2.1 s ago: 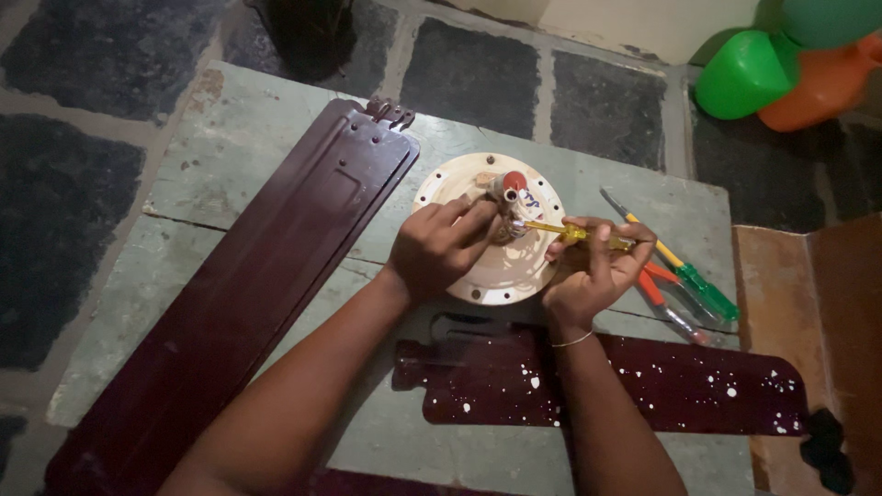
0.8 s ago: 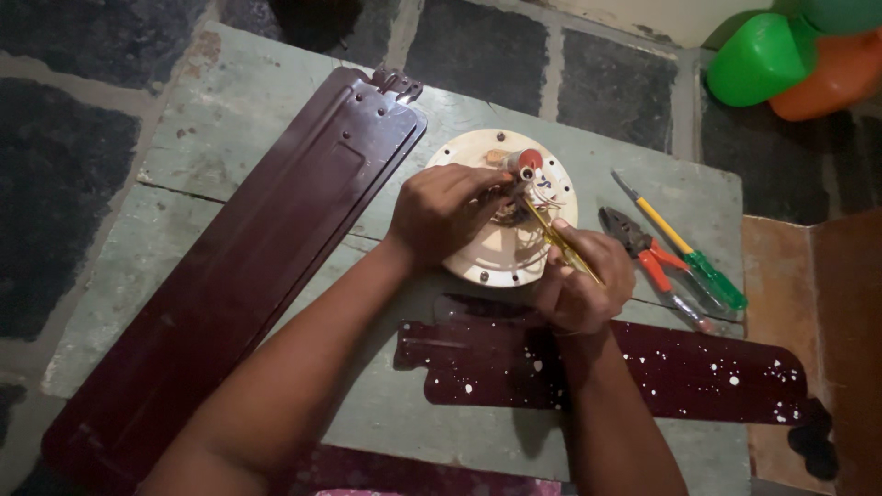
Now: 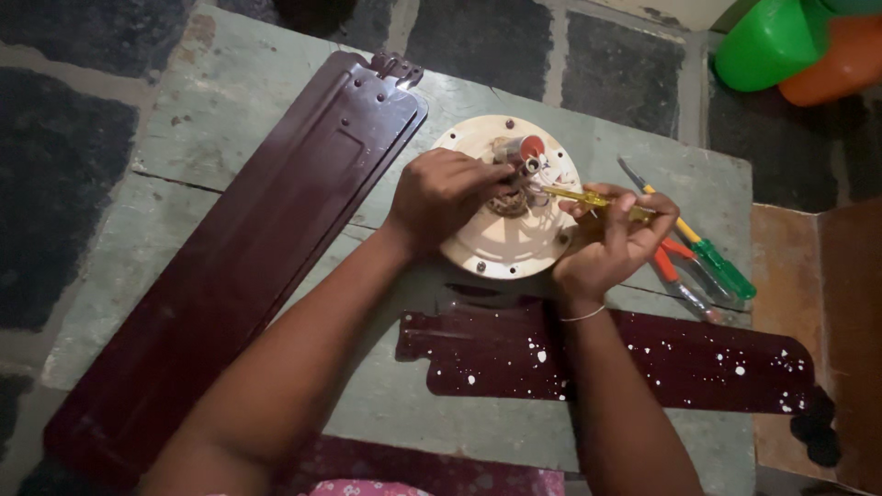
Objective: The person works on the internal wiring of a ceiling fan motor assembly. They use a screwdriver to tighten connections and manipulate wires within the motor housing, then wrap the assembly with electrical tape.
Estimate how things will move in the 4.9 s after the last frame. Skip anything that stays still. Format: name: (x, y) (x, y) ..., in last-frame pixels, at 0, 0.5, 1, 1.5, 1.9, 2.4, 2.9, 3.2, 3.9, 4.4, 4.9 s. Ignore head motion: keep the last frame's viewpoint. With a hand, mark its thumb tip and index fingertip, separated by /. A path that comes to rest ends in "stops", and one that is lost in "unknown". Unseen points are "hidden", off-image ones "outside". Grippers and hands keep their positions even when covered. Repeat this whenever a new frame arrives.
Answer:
yellow tester screwdriver: (595, 201) (598, 212) (614, 219) (590, 241) (567, 237) (552, 234) (563, 217) (564, 231) (549, 230) (548, 227) (541, 238)
left hand: (507, 186)/(506, 169) (508, 189)/(510, 168) (500, 204)/(507, 169) (497, 198)/(503, 173) (492, 196)/(503, 170) (497, 191)/(505, 166) (498, 192)/(505, 166) (494, 193)/(503, 166) (496, 189)/(502, 165) (494, 201)/(510, 170) (498, 202)/(507, 172)
right hand: (633, 196)/(644, 196) (628, 213)/(645, 218) (645, 218)/(668, 221) (591, 242)/(632, 259) (561, 242)/(596, 259) (539, 239)/(563, 257) (565, 221)/(596, 231) (583, 225)/(607, 238) (537, 236)/(559, 250) (548, 224)/(569, 239) (531, 244)/(543, 254)

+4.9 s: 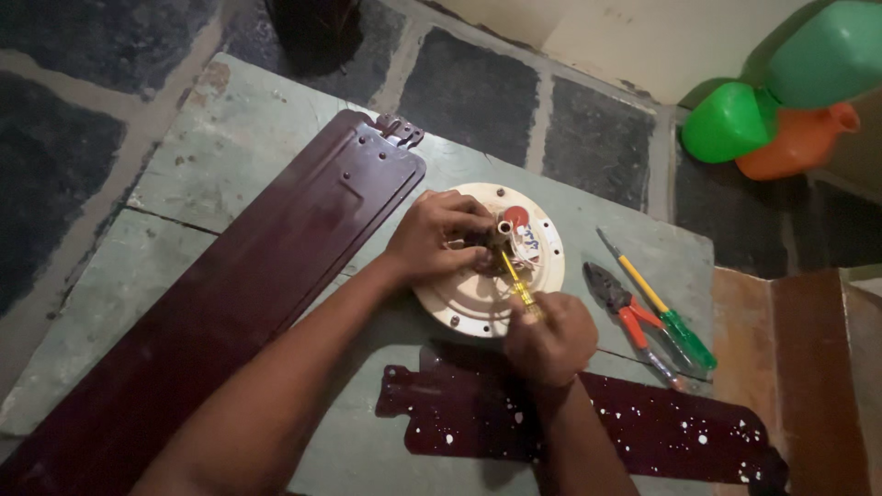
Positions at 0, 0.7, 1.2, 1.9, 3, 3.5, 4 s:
yellow tester screwdriver: (525, 295) (544, 301) (545, 295) (542, 294) (532, 288) (563, 268) (555, 287)
right hand: (516, 299)/(527, 310) (559, 297)/(572, 317) (552, 300)/(573, 325) (543, 296)/(562, 322) (522, 293)/(540, 313) (577, 265)/(601, 277) (567, 286)/(594, 299)

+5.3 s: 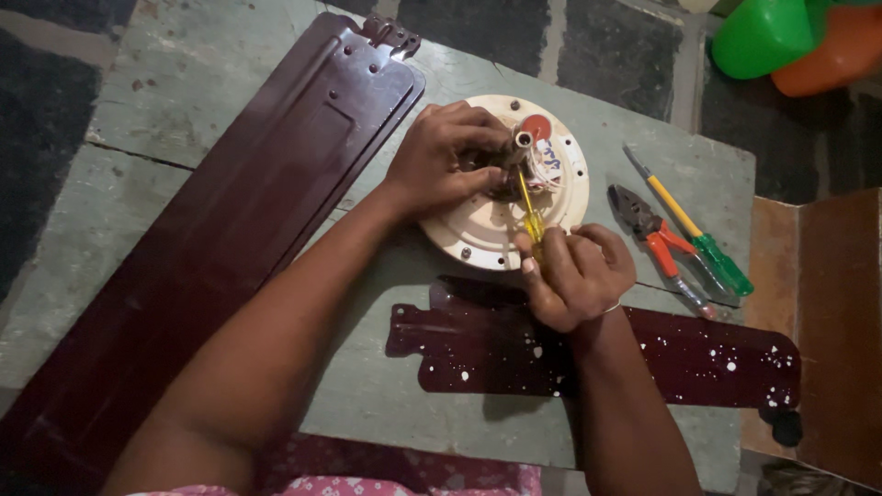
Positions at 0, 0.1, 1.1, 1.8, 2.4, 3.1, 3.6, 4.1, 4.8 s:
yellow tester screwdriver: (535, 229) (535, 229) (562, 233) (534, 234) (532, 223) (572, 193) (591, 195) (560, 229) (567, 233)
right hand: (517, 235)/(530, 255) (514, 230)/(529, 255) (557, 237)/(580, 261) (520, 240)/(527, 262) (513, 226)/(532, 250) (577, 198)/(601, 210) (613, 188)/(633, 198) (582, 223)/(610, 235) (590, 230)/(616, 245)

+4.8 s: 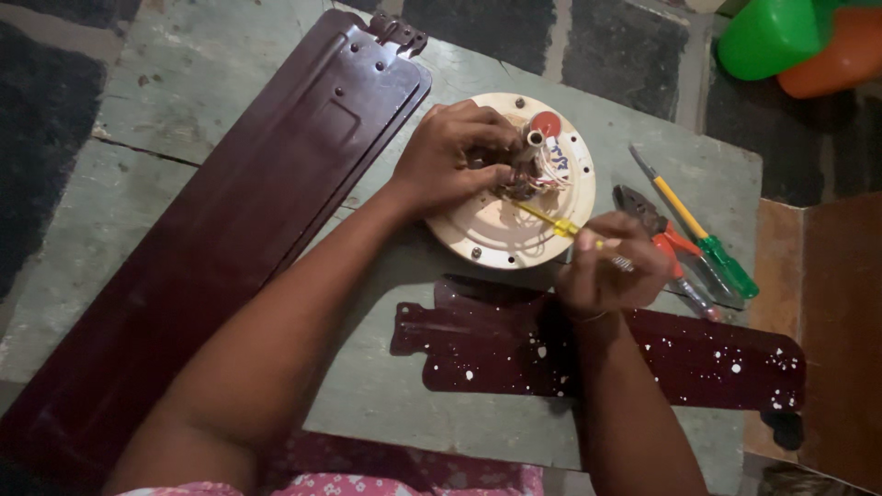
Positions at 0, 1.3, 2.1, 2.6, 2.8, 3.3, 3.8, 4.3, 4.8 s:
yellow tester screwdriver: (572, 231) (579, 203) (605, 200) (567, 216) (562, 216) (597, 180) (611, 189) (612, 195) (763, 159)
right hand: (595, 228)/(622, 244) (595, 205)/(618, 218) (634, 200)/(654, 209) (566, 221)/(592, 245) (557, 221)/(580, 248) (626, 164)/(638, 179) (647, 179)/(657, 189) (643, 184)/(660, 185) (809, 170)/outside

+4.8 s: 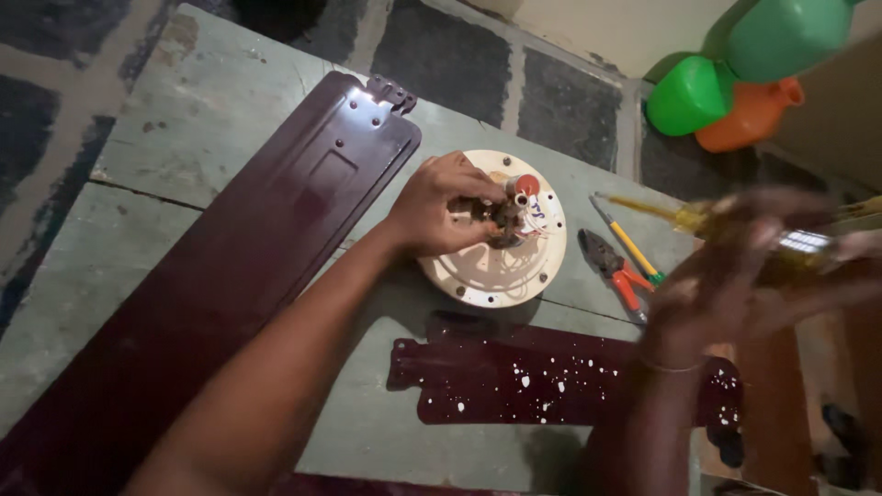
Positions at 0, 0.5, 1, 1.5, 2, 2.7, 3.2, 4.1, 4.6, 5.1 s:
yellow tester screwdriver: (706, 220) (609, 184) (576, 179) (559, 168) (559, 170) (559, 167) (537, 177) (537, 173) (530, 171) (561, 169)
right hand: (741, 232)/outside (630, 156)/(652, 147) (578, 160)/(605, 142) (561, 165)/(575, 110) (565, 156)/(590, 121) (559, 157)/(580, 115) (527, 179)/(542, 147) (542, 163)/(552, 145) (522, 157)/(548, 147) (569, 152)/(599, 149)

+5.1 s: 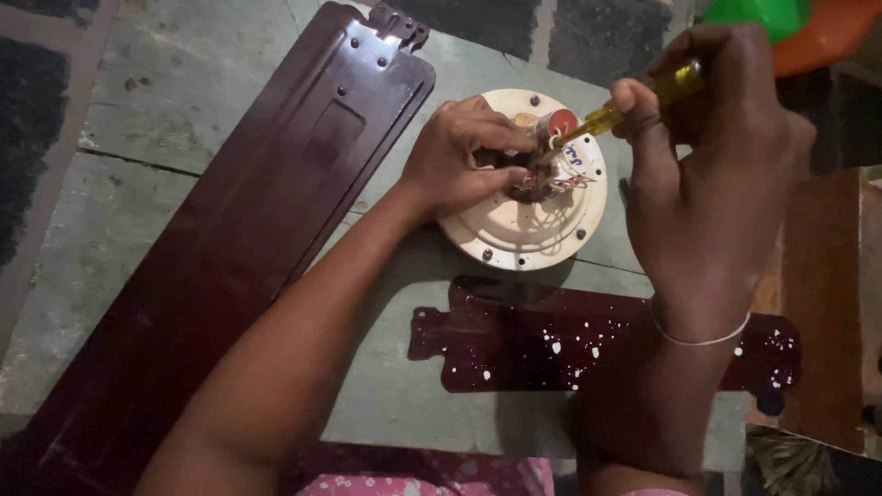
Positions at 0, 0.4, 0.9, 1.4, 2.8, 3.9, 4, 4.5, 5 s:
yellow tester screwdriver: (620, 109) (631, 112) (606, 124) (618, 126) (608, 251) (599, 260) (610, 260) (595, 241) (679, 216)
round cream ceiling fan motor assembly: (520, 179) (524, 180) (523, 184) (522, 187) (527, 188) (529, 189) (531, 190) (538, 190) (542, 185)
left hand: (530, 177)/(532, 152) (526, 182)/(533, 151) (526, 178)/(532, 154) (526, 182)/(531, 163) (510, 181)/(519, 152) (513, 184)/(523, 153) (515, 184)/(524, 151) (493, 176)/(503, 177) (526, 210)/(514, 189)
right hand: (633, 86)/(671, 81) (642, 76)/(678, 80) (603, 105)/(635, 83) (628, 103)/(652, 83) (608, 275)/(634, 289) (606, 278)/(620, 279) (623, 282)/(638, 278) (616, 260)/(624, 253) (741, 225)/(749, 215)

